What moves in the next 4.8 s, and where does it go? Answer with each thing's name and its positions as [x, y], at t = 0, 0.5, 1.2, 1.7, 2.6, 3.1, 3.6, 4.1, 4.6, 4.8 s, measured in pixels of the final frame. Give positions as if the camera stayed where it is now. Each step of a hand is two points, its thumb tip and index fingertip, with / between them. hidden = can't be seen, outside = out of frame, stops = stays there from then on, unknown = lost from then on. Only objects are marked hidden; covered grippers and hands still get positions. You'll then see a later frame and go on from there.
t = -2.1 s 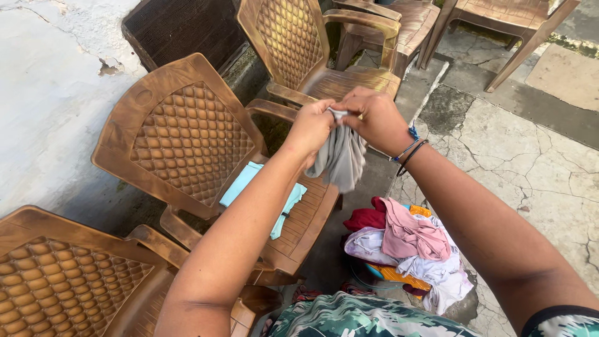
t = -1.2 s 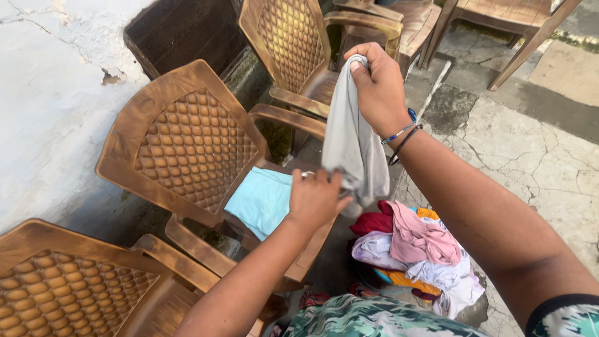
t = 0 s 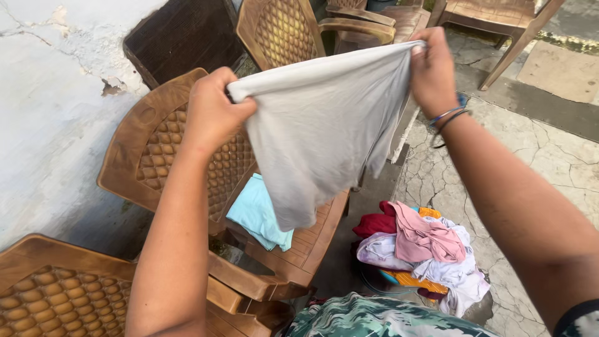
grey T-shirt: [323, 126] [301, 134] [303, 140] [298, 112] [314, 151] [321, 160] [304, 144] [304, 146] [288, 141] [288, 141]
left hand: [250, 100]/[238, 97] [210, 75]/[211, 63] [189, 60]/[196, 54] [199, 44]/[207, 38] [336, 118]/[331, 42] [330, 95]/[326, 88] [312, 94]/[318, 86] [309, 91]/[314, 83] [297, 68]/[296, 61] [288, 67]/[287, 63]
right hand: [416, 41]/[416, 38] [369, 90]/[368, 88] [372, 104]/[366, 111] [369, 117]/[367, 53] [343, 103]/[332, 84] [340, 127]/[350, 92] [360, 133]/[347, 129] [348, 131]/[345, 128] [327, 158]/[330, 147] [337, 141]/[335, 140]

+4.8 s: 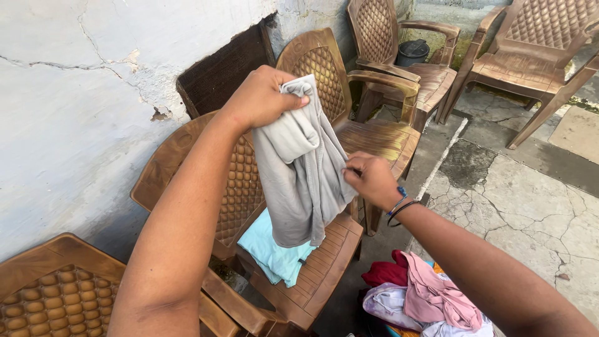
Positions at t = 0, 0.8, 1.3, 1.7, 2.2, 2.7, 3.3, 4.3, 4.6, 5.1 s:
grey T-shirt: [299, 167] [302, 171] [322, 179] [322, 168] [341, 175] [335, 175] [320, 184] [251, 184] [227, 171] [230, 183]
left hand: [305, 102]/[305, 98] [295, 107]/[271, 116] [310, 108]/[315, 123] [318, 95]/[325, 115] [330, 106]/[345, 115] [268, 110]/[259, 122] [252, 134]/[259, 136] [219, 183]/[213, 179] [200, 178]/[192, 174] [191, 180]/[182, 181]
right hand: [346, 172]/[345, 171] [381, 141]/[366, 140] [333, 179]/[328, 175] [330, 176]/[322, 157] [345, 136]/[341, 143] [377, 133]/[372, 128] [349, 144]/[338, 138] [281, 143]/[276, 138] [261, 143]/[256, 138] [252, 156]/[255, 142]

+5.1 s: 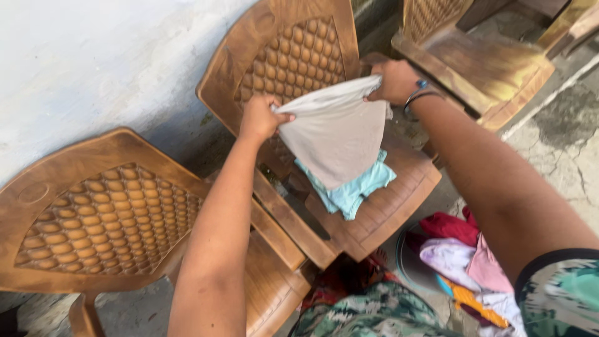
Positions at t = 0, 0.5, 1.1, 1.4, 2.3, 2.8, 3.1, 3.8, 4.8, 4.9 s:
grey T-shirt: [335, 131] [334, 115] [357, 161] [358, 165] [345, 146] [345, 148] [343, 146] [360, 128] [348, 151] [348, 150]
left hand: [294, 119]/[281, 116] [311, 154]/[313, 139] [359, 212]/[361, 205] [370, 220]/[369, 213] [335, 172]/[323, 179] [338, 172]/[345, 180] [337, 162]/[337, 168] [331, 123]/[325, 121] [344, 150]/[341, 136] [349, 152]/[345, 137]
right hand: [368, 101]/[376, 83] [376, 111]/[366, 100] [406, 168]/[396, 167] [409, 168]/[398, 170] [370, 129]/[373, 119] [382, 140]/[390, 140] [375, 139]/[382, 134] [383, 158]/[385, 144] [360, 167]/[360, 159] [353, 169]/[353, 156]

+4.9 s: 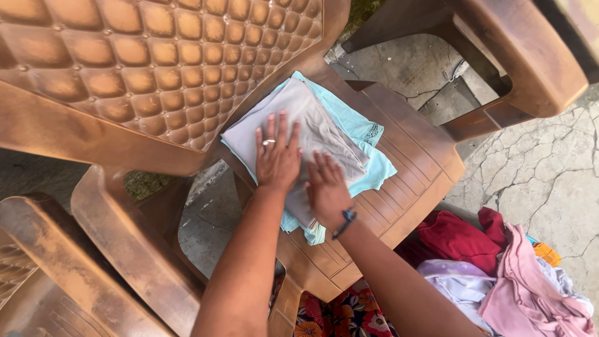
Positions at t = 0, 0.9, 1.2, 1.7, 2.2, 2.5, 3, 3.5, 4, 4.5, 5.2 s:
grey T-shirt: [299, 145] [284, 159] stops
pink T-shirt: [529, 292] [529, 292] [529, 292] [529, 292] [529, 292] [529, 292] [529, 292] [529, 292] outside outside hidden
left hand: [302, 148]/[295, 118] [296, 152]/[280, 123] [295, 156]/[276, 131] [295, 150]/[277, 120] [294, 151]/[276, 120] [292, 151]/[275, 118] [298, 156]/[273, 126] [485, 288]/[479, 243] outside/[582, 329] outside unknown
right hand: [307, 184]/[309, 159] [312, 125]/[314, 99] [265, 142]/[264, 111] [310, 143]/[328, 116] [328, 171]/[341, 148] [275, 221]/[282, 180] [298, 214]/[307, 186] [483, 283]/[493, 266] outside outside unknown

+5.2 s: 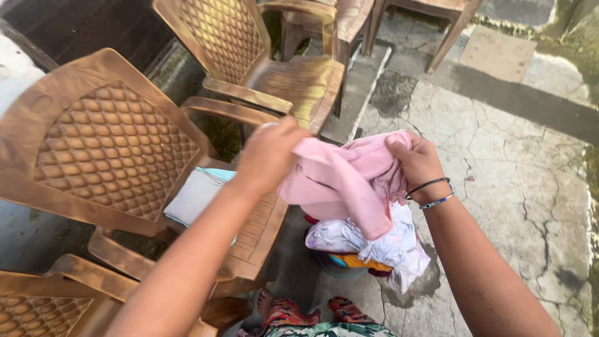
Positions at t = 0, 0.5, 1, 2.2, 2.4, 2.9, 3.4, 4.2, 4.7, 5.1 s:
pink T-shirt: [344, 178] [242, 136] [209, 128] [267, 78] [257, 95] [236, 140] [236, 133] [238, 159] [243, 147] [242, 141]
left hand: [298, 146]/[309, 137] [86, 78]/[96, 49] [64, 70]/[76, 48] [215, 113]/[205, 107] [177, 104]/[179, 104] [128, 95]/[122, 98] [92, 57]/[99, 73] [60, 76]/[80, 89] [168, 54]/[167, 29] [173, 41]/[193, 53]
right hand: [391, 141]/[385, 144] [313, 90]/[309, 96] [275, 51]/[271, 60] outside outside [295, 29]/[289, 20] [295, 39]/[289, 40] [301, 28]/[297, 39] [190, 47]/[189, 53] [193, 59]/[183, 55]

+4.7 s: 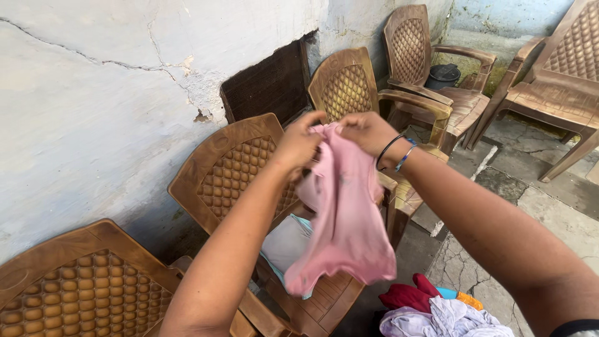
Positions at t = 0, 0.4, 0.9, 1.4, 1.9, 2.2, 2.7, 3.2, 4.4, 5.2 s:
pink T-shirt: [344, 206] [346, 202] [340, 195] [338, 201] [325, 192] [320, 186] [320, 206] [320, 194] [316, 176] [320, 170]
left hand: [323, 136]/[326, 117] [331, 130]/[341, 139] [332, 131]/[335, 130] [316, 116]/[319, 113] [315, 106]/[319, 104] [304, 102]/[306, 102] [277, 108]/[280, 106] [263, 103]/[266, 101] [264, 121]/[261, 110] [249, 122]/[238, 124]
right hand: [338, 132]/[335, 135] [342, 145]/[334, 139] [380, 165]/[372, 164] [368, 213]/[358, 217] [338, 197]/[322, 188] [330, 204]/[323, 198] [358, 226]/[338, 224] [369, 211]/[353, 206] [401, 175]/[421, 168] [395, 115]/[391, 114]

